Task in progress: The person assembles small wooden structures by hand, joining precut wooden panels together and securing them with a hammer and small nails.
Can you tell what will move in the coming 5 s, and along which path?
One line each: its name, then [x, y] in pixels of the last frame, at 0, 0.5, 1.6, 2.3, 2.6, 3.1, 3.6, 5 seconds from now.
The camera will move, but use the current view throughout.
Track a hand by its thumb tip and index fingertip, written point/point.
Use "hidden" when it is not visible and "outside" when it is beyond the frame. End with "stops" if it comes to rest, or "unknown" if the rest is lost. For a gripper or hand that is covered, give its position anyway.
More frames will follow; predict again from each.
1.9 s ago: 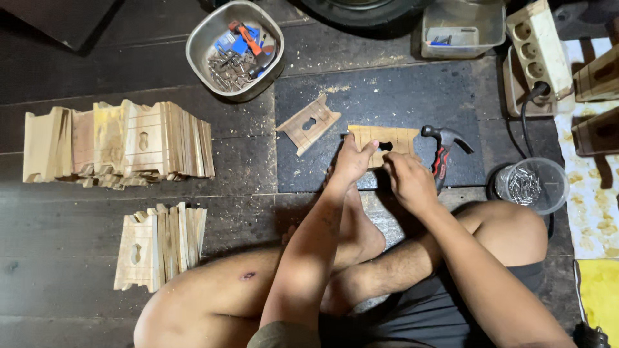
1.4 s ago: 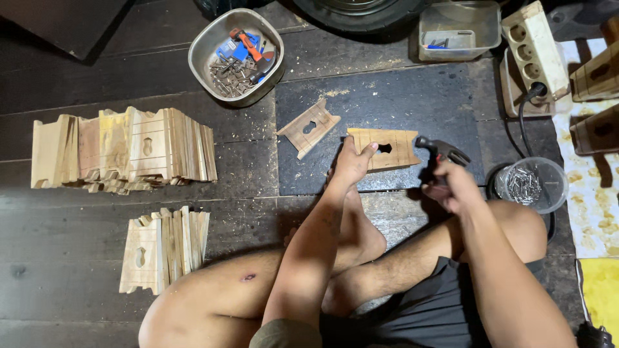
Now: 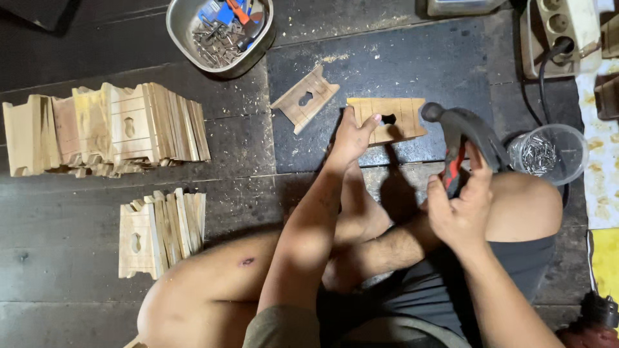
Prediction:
claw hammer with red and black handle: [458, 155] [439, 154] [459, 157] [418, 157] [403, 165] [400, 163] [407, 159] [417, 139]
partly assembled wooden structure: [387, 119] [386, 118] [381, 116] [356, 110] [360, 115] [357, 111] [358, 111] [379, 113]
left hand: [377, 115]/[360, 114] [375, 113]/[360, 110] [366, 107]/[355, 118] [394, 120]/[371, 126] [395, 120]/[373, 128] [394, 118]/[373, 133] [393, 118]/[373, 133] [372, 113]/[358, 107]
right hand: [440, 180]/[473, 142] [422, 177]/[440, 151] [441, 174]/[451, 151] [409, 186]/[425, 147] [397, 189]/[406, 161] [396, 186]/[401, 158] [400, 184]/[407, 148] [408, 168]/[419, 125]

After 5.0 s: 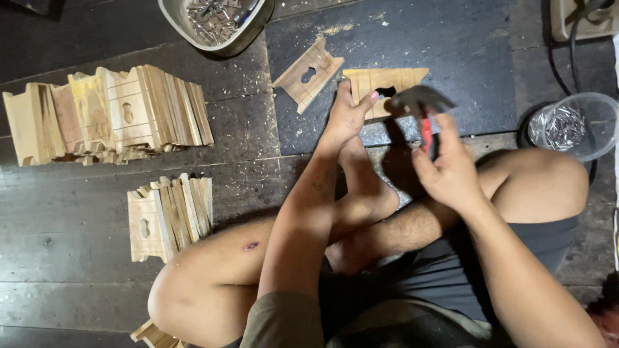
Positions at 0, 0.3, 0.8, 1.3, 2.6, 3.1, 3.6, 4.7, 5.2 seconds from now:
claw hammer with red and black handle: [425, 118] [427, 123] [451, 117] [446, 120] [411, 129] [416, 125] [428, 130] [448, 93] [448, 93]
partly assembled wooden structure: [385, 91] [384, 92] [383, 95] [385, 94] [381, 92] [384, 91] [386, 89] [400, 67] [395, 88]
left hand: [377, 91]/[362, 85] [376, 91]/[359, 86] [375, 95]/[359, 89] [377, 94]/[360, 88] [369, 96]/[352, 87] [375, 92]/[360, 86] [381, 89]/[362, 82] [393, 112]/[383, 50] [394, 119]/[388, 96]
right hand: [416, 150]/[427, 102] [419, 152]/[431, 115] [435, 142]/[465, 96] [432, 148]/[455, 102] [409, 155]/[408, 121] [411, 158]/[414, 126] [420, 160]/[432, 122] [553, 141]/[553, 145] [516, 117]/[517, 106]

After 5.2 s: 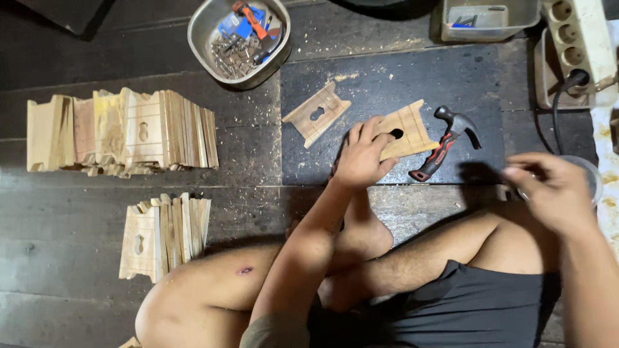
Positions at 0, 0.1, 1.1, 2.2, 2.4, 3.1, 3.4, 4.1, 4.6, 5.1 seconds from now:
partly assembled wooden structure: [399, 133] [399, 135] [409, 129] [380, 139] [393, 144] [409, 156] stops
wooden panel with keyhole cutout: [316, 114] [316, 114] [316, 114] [370, 112] [381, 130] [394, 142] stops
left hand: [396, 161]/[392, 140] [393, 164]/[391, 142] [394, 141]/[377, 118] [369, 146]/[379, 94] [381, 167]/[394, 110] [402, 169]/[401, 123] stops
right hand: [508, 172]/[509, 161] [469, 166]/[468, 164] [442, 187]/[474, 140] [497, 161]/[515, 154] [561, 191]/[565, 173] [537, 189]/[538, 189] [559, 177]/[563, 178] [419, 158]/[420, 145] [420, 162]/[419, 146] [418, 163]/[421, 133]

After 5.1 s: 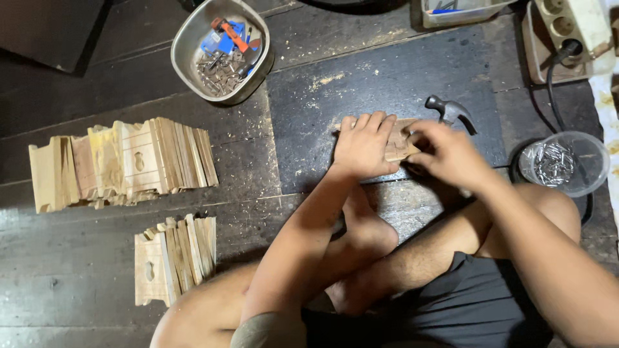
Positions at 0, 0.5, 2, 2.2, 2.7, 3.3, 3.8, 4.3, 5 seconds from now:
claw hammer with red and black handle: [448, 116] [448, 132] [439, 166] [425, 173] [424, 170] [444, 168] [468, 147] [457, 138] [453, 128]
partly assembled wooden structure: [397, 153] [398, 153] [394, 155] [393, 155] [392, 150] [392, 154] [396, 155] [371, 113] [381, 146]
wooden panel with keyhole cutout: [385, 137] [384, 138] [382, 139] [381, 139] [381, 138] [383, 138] [386, 138] [372, 107] [380, 135]
left hand: [397, 168]/[392, 119] [395, 168]/[392, 119] [396, 169]/[392, 121] [397, 170]/[392, 120] [404, 168]/[389, 121] [398, 168]/[390, 121] [388, 171]/[398, 114] [380, 146]/[372, 112] [355, 165]/[349, 145]
right hand: [411, 159]/[410, 128] [437, 143]/[447, 137] [437, 192]/[437, 161] [426, 197]/[423, 168] [424, 197]/[421, 167] [437, 195]/[445, 189] [446, 167]/[460, 133] [445, 119]/[479, 79] [409, 155]/[418, 134]

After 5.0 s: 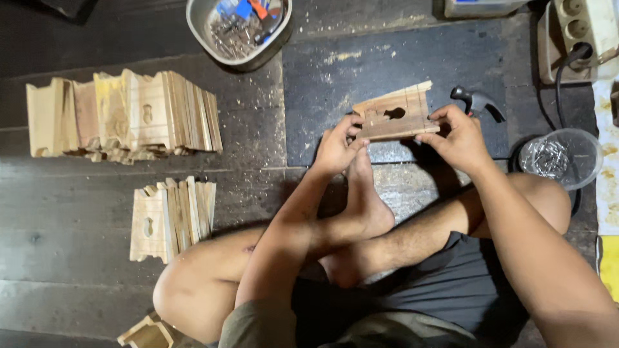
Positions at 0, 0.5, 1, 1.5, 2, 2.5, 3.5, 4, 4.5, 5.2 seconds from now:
claw hammer with red and black handle: [472, 106] [472, 106] [472, 106] [472, 106] [472, 106] [472, 106] [472, 106] [470, 118] [480, 127] [413, 149]
partly assembled wooden structure: [395, 124] [395, 126] [395, 125] [395, 125] [398, 126] [398, 125] [401, 113] [399, 122] stops
left hand: [367, 141]/[363, 120] [364, 142]/[363, 130] [362, 143]/[365, 122] [363, 140]/[364, 123] [370, 144]/[373, 105] [369, 144]/[369, 102] [374, 144]/[371, 108] [376, 143]/[371, 103] stops
right hand: [420, 136]/[431, 116] [419, 138]/[434, 128] [414, 137]/[434, 126] [426, 150]/[434, 125] [550, 162]/[557, 161] [562, 140]/[565, 141] [382, 139]/[385, 138] [470, 118]/[489, 117] [471, 142]/[489, 130] [406, 174]/[413, 144]

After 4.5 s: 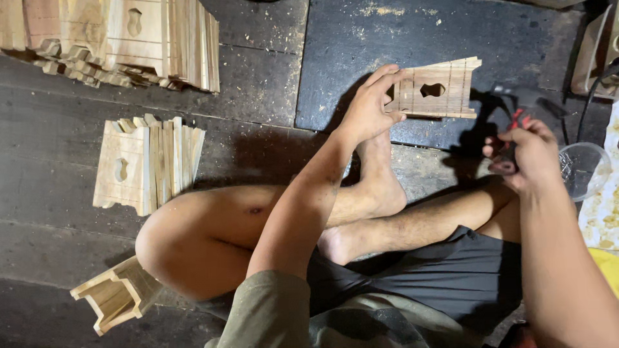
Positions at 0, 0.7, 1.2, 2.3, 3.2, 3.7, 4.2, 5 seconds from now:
claw hammer with red and black handle: [515, 126] [454, 136] [442, 128] [447, 138] [466, 148] [497, 152] [507, 147] [544, 154]
partly assembled wooden structure: [433, 101] [436, 98] [437, 96] [435, 97] [443, 106] [430, 98] [441, 78] [405, 89]
wooden panel with keyhole cutout: [432, 90] [435, 87] [435, 87] [434, 88] [443, 96] [432, 88] [444, 66] [410, 80]
left hand: [403, 117]/[408, 74] [399, 117]/[405, 73] [398, 115]/[405, 74] [402, 119]/[403, 80] [401, 114]/[405, 75] [393, 119]/[408, 73] [453, 132]/[464, 124] [410, 31]/[404, 31]
right hand: [500, 139]/[524, 130] [438, 161]/[457, 131] [433, 162]/[448, 128] [428, 163]/[437, 158] [444, 174]/[455, 156] [461, 173]/[493, 135] [463, 157]/[486, 139] [408, 122]/[421, 52]

